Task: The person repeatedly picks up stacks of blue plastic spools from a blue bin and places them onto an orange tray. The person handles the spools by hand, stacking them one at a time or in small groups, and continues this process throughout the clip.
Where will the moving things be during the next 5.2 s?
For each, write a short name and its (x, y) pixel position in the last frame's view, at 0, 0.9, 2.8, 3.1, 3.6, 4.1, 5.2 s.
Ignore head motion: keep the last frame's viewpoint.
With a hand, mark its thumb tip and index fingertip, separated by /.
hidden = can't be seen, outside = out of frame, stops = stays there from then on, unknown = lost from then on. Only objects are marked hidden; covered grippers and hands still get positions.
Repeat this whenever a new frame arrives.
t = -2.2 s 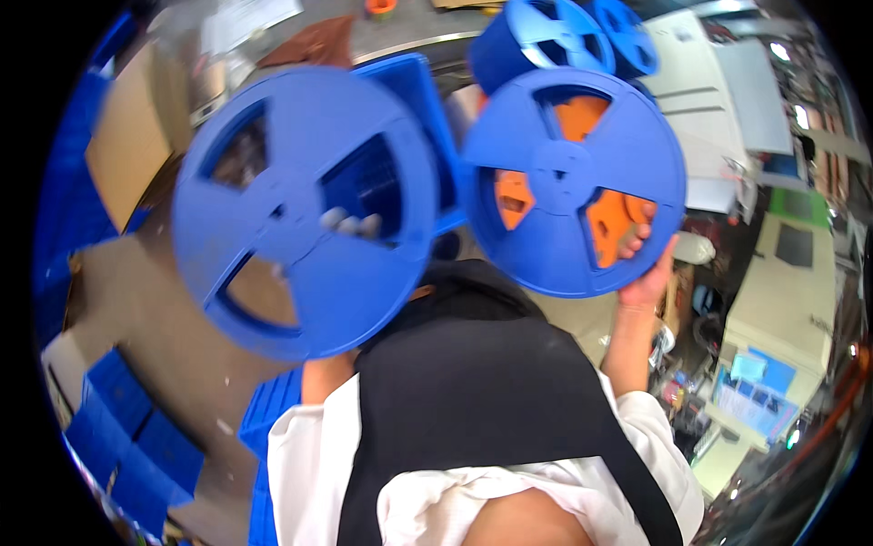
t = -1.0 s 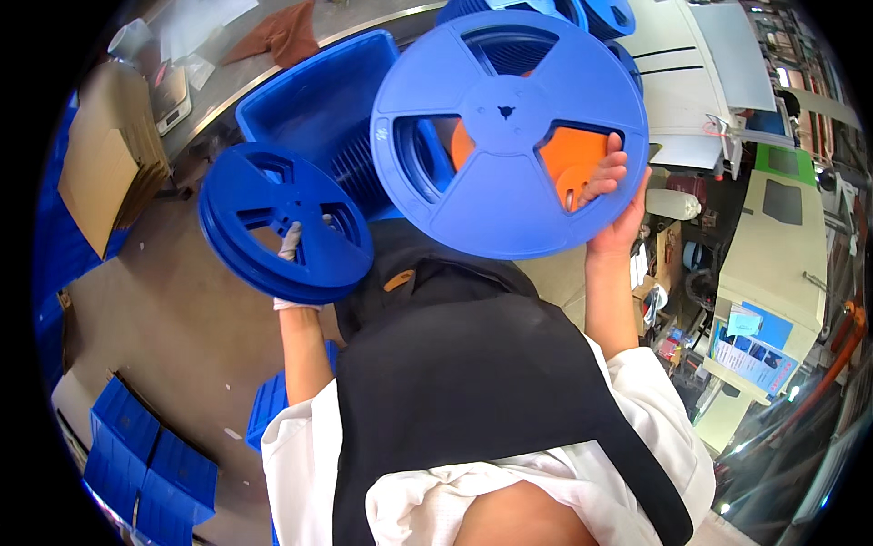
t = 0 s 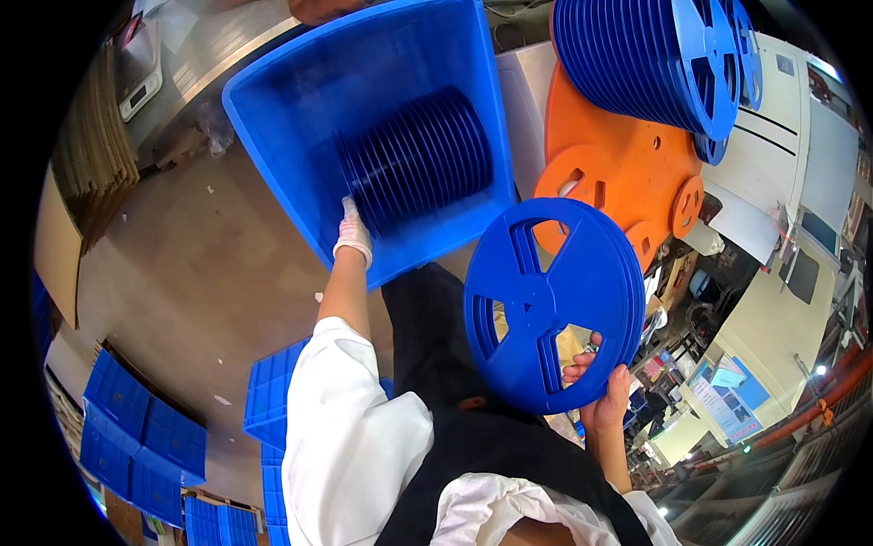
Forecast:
small bunch of blue spools: (550, 306) (601, 373) (703, 348) (720, 344) (691, 387) outside (563, 482)
blue plastic spool: hidden hidden (447, 536) outside (434, 518) hidden hidden
left hand: (358, 200)/(368, 199) (589, 371)/(605, 330) outside/(482, 506) outside/(421, 545) (438, 544)/(469, 459) outside/(619, 514) (546, 534)/(608, 468)
right hand: (627, 368)/(595, 336) (686, 384)/(657, 392) (738, 403)/(738, 371) (741, 406)/(745, 379) (731, 409)/(734, 384) (635, 511)/(727, 502) (664, 399)/(668, 372)

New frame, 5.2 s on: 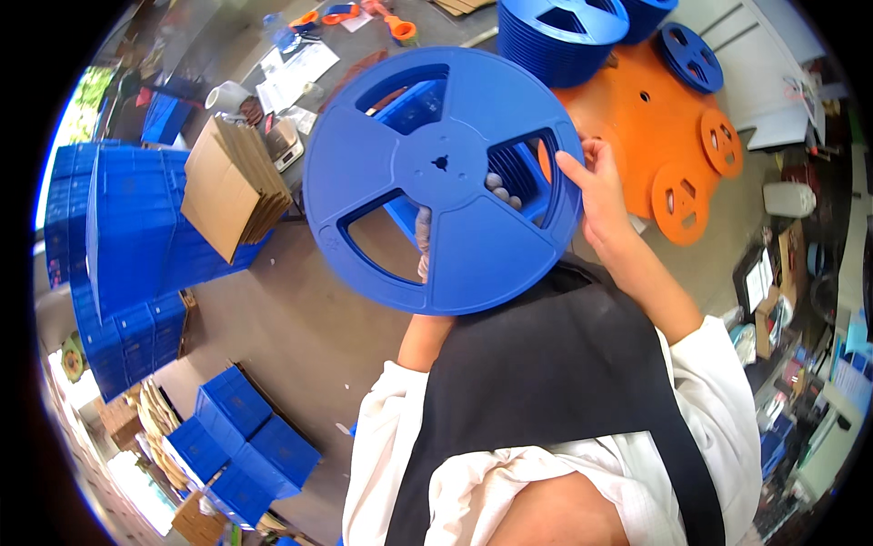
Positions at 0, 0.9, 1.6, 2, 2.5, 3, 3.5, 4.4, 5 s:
small bunch of blue spools: (442, 175) (399, 173) (374, 204) (418, 217) (440, 214) hidden hidden hidden hidden
tall stack of blue spools: (561, 30) (561, 30) (561, 30) (561, 30) (561, 30) (561, 30) (562, 14) (573, 43) (537, 114)
left hand: (424, 198)/(485, 173) (418, 208)/(459, 166) (394, 217)/(409, 195) (436, 217)/(428, 219) (435, 221)/(446, 226) (428, 224)/(436, 226) (430, 290)/(429, 285) (464, 318)/(462, 309) (379, 238)/(373, 227)
right hand: (560, 152)/(571, 146) (425, 362)/(369, 320) (520, 148)/(504, 128) (519, 251)/(513, 245) (538, 238)/(539, 234) (476, 224)/(477, 222) (542, 59)/(551, 40) (556, 103)/(558, 98) (536, 216)/(532, 200)

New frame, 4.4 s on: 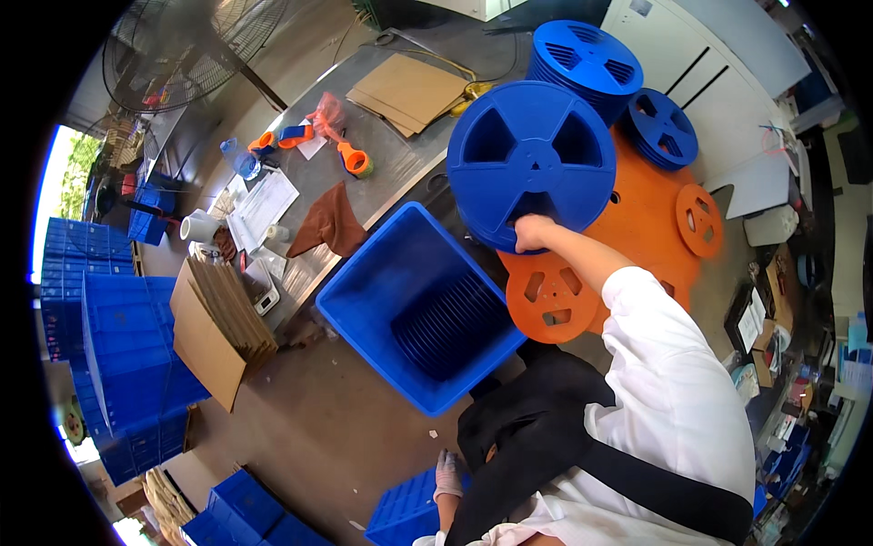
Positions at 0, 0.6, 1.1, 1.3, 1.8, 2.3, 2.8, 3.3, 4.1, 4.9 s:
tall stack of blue spools: (532, 164) (495, 300) (409, 411) (407, 410) (404, 414) (410, 413) (417, 412) (414, 394) (404, 400) (438, 383)
left hand: (453, 456)/(451, 447) (362, 413)/(355, 398) (350, 399)/(326, 374) (409, 453)/(395, 422) (368, 439)/(350, 413) (400, 453)/(389, 424) (332, 420)/(321, 402) (361, 465)/(362, 453) (331, 433)/(298, 418) (356, 396)/(337, 380)
right hand: (518, 249)/(521, 239) (497, 415)/(495, 391) (473, 485)/(471, 476) (473, 484)/(470, 474) (473, 485)/(471, 475) (475, 487)/(472, 477) (477, 492)/(474, 481) (438, 469)/(438, 454) (461, 439)/(441, 444) (494, 446)/(466, 439)

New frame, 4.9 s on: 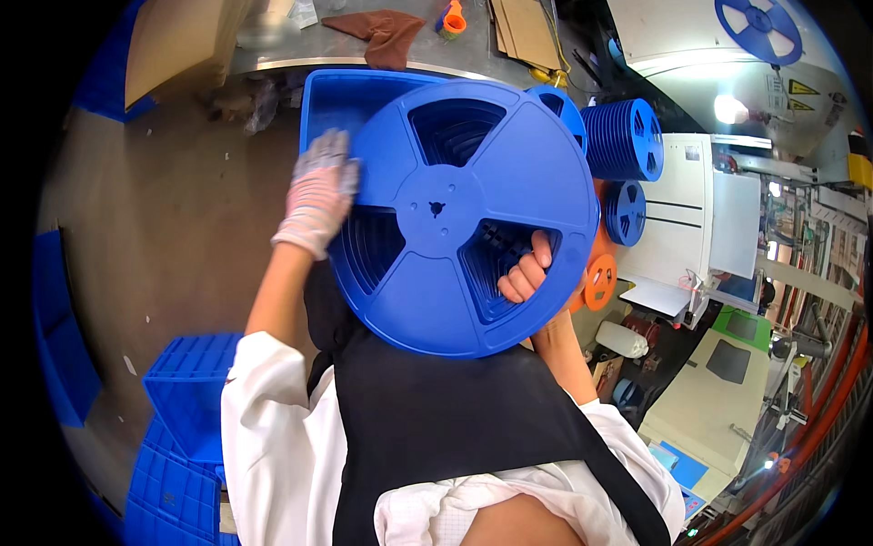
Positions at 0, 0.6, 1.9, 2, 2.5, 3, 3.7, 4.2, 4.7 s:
tall stack of blue spools: (460, 216) (470, 215) (468, 222) (468, 223) (474, 231) (465, 258) (458, 253) (467, 241) (472, 241)
blue plastic spool: hidden hidden (183, 241) (185, 241) (250, 210) (329, 194) (317, 189) hidden hidden
left hand: (355, 168)/(346, 137) (416, 244)/(382, 192) (167, 291)/(194, 243) (171, 278)/(202, 231) (259, 228)/(288, 212) (327, 200)/(327, 202) (311, 206)/(311, 207) (451, 234)/(466, 198) (330, 222)/(323, 209)
right hand: (592, 273)/(549, 262) (536, 262)/(492, 242) (587, 300)/(557, 282) (587, 299)/(556, 281) (591, 295)/(554, 274) (551, 312)/(520, 301) (540, 302)/(509, 296) (552, 308)/(515, 293) (575, 305)/(541, 290)

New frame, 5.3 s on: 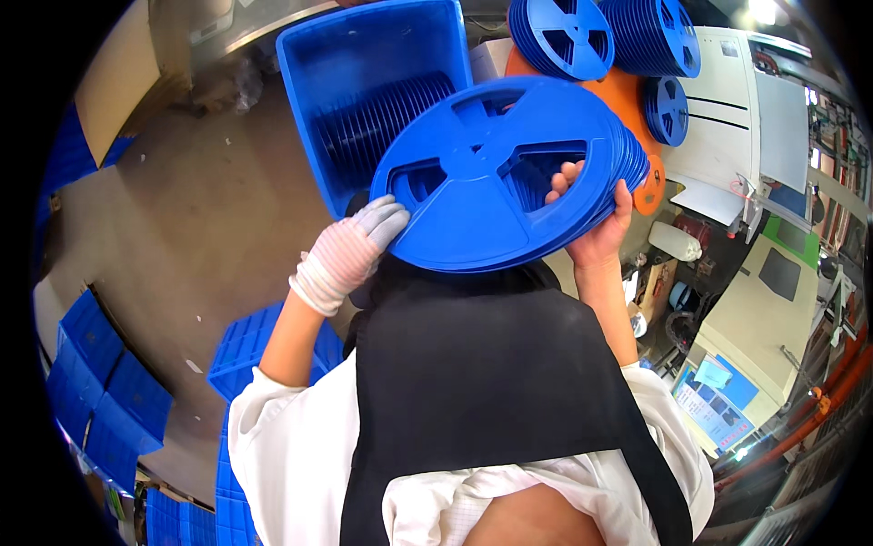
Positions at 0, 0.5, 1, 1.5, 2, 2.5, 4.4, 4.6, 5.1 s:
tall stack of blue spools: (503, 172) (525, 173) (528, 184) (543, 191) (545, 194) (536, 186) (534, 198) (546, 201) (536, 190)
blue plastic spool: hidden (325, 133) (301, 150) (325, 149) (338, 143) (327, 148) hidden hidden hidden
blue plastic spool: hidden hidden hidden hidden hidden hidden hidden (411, 124) (347, 137)
left hand: (378, 237)/(401, 211) (296, 239)/(297, 220) (308, 218)/(303, 200) (335, 186)/(326, 176) (356, 173)/(344, 166) (344, 180)/(331, 175) (418, 236)/(440, 219) (360, 232)/(363, 213) (321, 236)/(319, 216)
right hand: (624, 183)/(581, 163) (615, 191)/(585, 179) (621, 207)/(594, 191) (626, 226)/(601, 207) (625, 231)/(601, 212) (620, 217)/(595, 201) (630, 220)/(595, 191) (619, 213)/(587, 192) (619, 210)/(590, 191)

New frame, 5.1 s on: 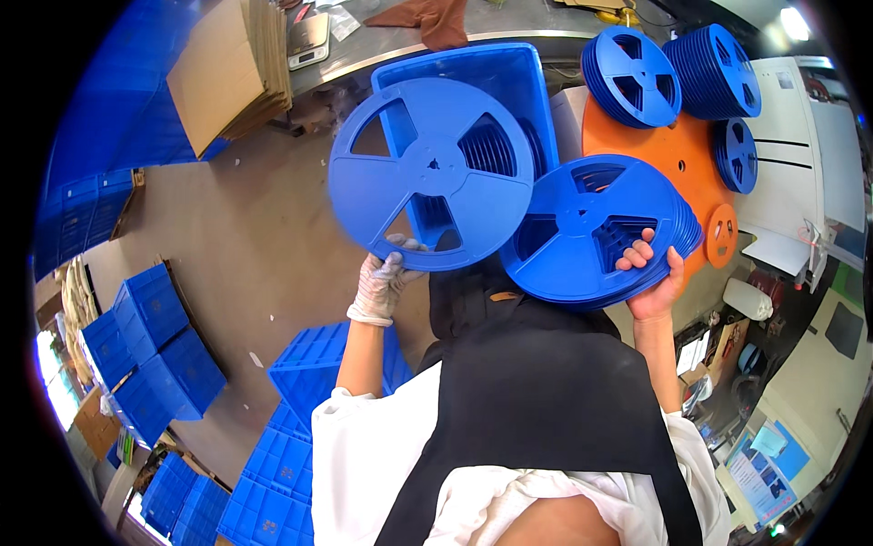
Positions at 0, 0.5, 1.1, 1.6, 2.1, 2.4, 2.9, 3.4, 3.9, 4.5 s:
tall stack of blue spools: (597, 229) (603, 229) (611, 232) (608, 213) (602, 221) (602, 226) (614, 235) stops
blue plastic spool: (431, 171) (403, 177) (421, 182) hidden hidden hidden hidden hidden hidden hidden
blue plastic spool: hidden hidden hidden hidden hidden hidden (491, 146) (424, 157) (406, 179) (409, 182)
left hand: (401, 254)/(401, 237) (420, 232)/(414, 220) (428, 213)/(417, 195) (553, 209)/(553, 162) (497, 240)/(512, 206) (494, 257)/(516, 242) (438, 233)/(443, 221) (421, 224)/(420, 208) (420, 216)/(413, 205) (424, 211)/(402, 197)
right hand: (674, 250)/(648, 231) (675, 254)/(651, 235) (680, 273)/(658, 250) (702, 298)/(679, 295) (694, 291)/(673, 289) (697, 271)/(668, 251) (688, 266)/(666, 234) (685, 263)/(661, 235) (685, 264)/(661, 239) (684, 272)/(662, 247)

